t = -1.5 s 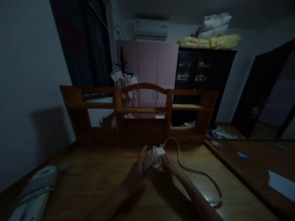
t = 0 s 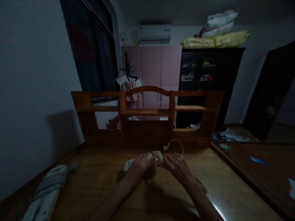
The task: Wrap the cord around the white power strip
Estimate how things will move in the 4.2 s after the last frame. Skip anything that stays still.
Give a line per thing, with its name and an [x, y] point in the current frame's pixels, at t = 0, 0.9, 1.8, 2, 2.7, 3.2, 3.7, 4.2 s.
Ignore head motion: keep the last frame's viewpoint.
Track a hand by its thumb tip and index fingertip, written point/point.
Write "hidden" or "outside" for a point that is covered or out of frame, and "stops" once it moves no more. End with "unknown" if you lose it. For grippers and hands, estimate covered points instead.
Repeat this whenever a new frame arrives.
white power strip with cream cord: [144, 162] [156, 171] [156, 173] [154, 169] [136, 158] [136, 160] [140, 161] hidden
left hand: [148, 164]/[156, 154] [160, 178]/[168, 169] [155, 181]/[164, 174] [152, 174]/[154, 160] [135, 150]/[135, 149] [135, 151]/[137, 152] unknown
right hand: [162, 164]/[164, 162] [170, 164]/[176, 162] [169, 158]/[173, 160] [177, 150]/[178, 146] [159, 165]/[160, 161] [170, 161]/[170, 162] [190, 148]/[194, 157] [171, 150]/[171, 147]

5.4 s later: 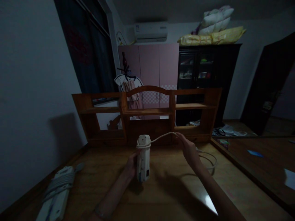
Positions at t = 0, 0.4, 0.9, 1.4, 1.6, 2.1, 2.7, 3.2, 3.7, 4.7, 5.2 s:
white power strip with cream cord: [143, 158] [147, 162] [145, 162] [149, 163] [149, 163] [151, 162] [152, 159] [148, 156] [145, 151] [163, 169] [167, 177]
left hand: [141, 150]/[146, 150] [146, 154]/[147, 150] [146, 153]/[146, 150] [151, 154]/[151, 149] [151, 154]/[152, 150] [157, 169]/[156, 153] [158, 162]/[148, 145] [153, 157]/[144, 144] [148, 154]/[142, 139] [159, 172]/[166, 167] [161, 174]/[168, 167]
right hand: [179, 140]/[177, 133] [186, 162]/[192, 162] [155, 158]/[155, 145] [155, 154]/[154, 146] [156, 154]/[154, 147] [158, 152]/[155, 150] [159, 149]/[157, 152] [158, 154]/[158, 155] [168, 153]/[166, 153] [167, 148]/[173, 156] [163, 147]/[173, 156]

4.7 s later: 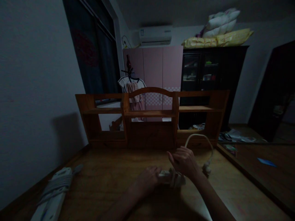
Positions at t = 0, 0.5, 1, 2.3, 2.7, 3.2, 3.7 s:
white power strip with cream cord: [165, 177] [169, 187] [158, 164] [145, 155] [152, 164] [167, 180] [150, 156]
left hand: [160, 180]/[167, 174] [162, 183]/[170, 176] [154, 169]/[152, 156] [138, 162]/[148, 146] [148, 167]/[160, 157] [161, 180]/[168, 175] [150, 162]/[146, 149]

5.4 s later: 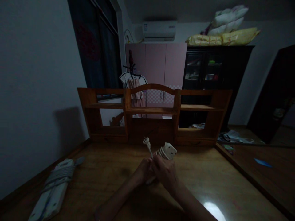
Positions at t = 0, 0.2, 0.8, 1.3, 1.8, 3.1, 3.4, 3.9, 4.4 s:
white power strip with cream cord: [160, 162] [151, 159] [151, 159] [151, 160] [158, 161] [152, 159] [148, 157] [148, 160] [149, 157]
left hand: [157, 169]/[156, 169] [154, 158]/[154, 157] [153, 156]/[151, 153] [149, 152]/[151, 154] [153, 154]/[159, 153] [153, 157]/[154, 152] [147, 152]/[150, 151] [150, 153]/[152, 152] [151, 151]/[149, 144]
right hand: [153, 161]/[153, 161] [154, 161]/[152, 149] [159, 157]/[157, 148] [159, 155]/[160, 143] [157, 154]/[161, 145] [159, 156]/[155, 145] [164, 147]/[163, 147] [159, 154]/[158, 150] [160, 155]/[160, 148]

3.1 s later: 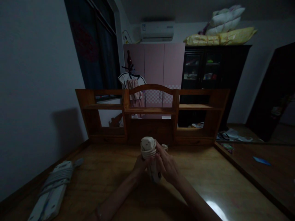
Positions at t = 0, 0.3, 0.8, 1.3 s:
left hand: [152, 157]/[153, 152] [146, 152]/[149, 151] [149, 153]/[151, 152] [150, 151]/[148, 144]
right hand: [158, 156]/[154, 145] [163, 147]/[162, 147] [158, 154]/[157, 150] [159, 155]/[159, 148]

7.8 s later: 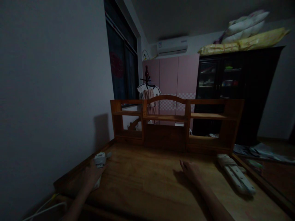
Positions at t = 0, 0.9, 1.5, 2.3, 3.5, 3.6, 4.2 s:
white power strip with gray cord: [97, 169] [120, 153] [165, 152] [177, 170] [162, 153] [166, 154] [168, 156]
left hand: [105, 164]/[94, 160] [125, 151]/[117, 142] [166, 158]/[161, 144] unknown
right hand: [181, 161]/[183, 169] [180, 161]/[181, 170] [174, 159]/[174, 151] [186, 156]/[186, 156] [190, 153]/[192, 161] [191, 153]/[191, 158] [210, 151]/[205, 154]

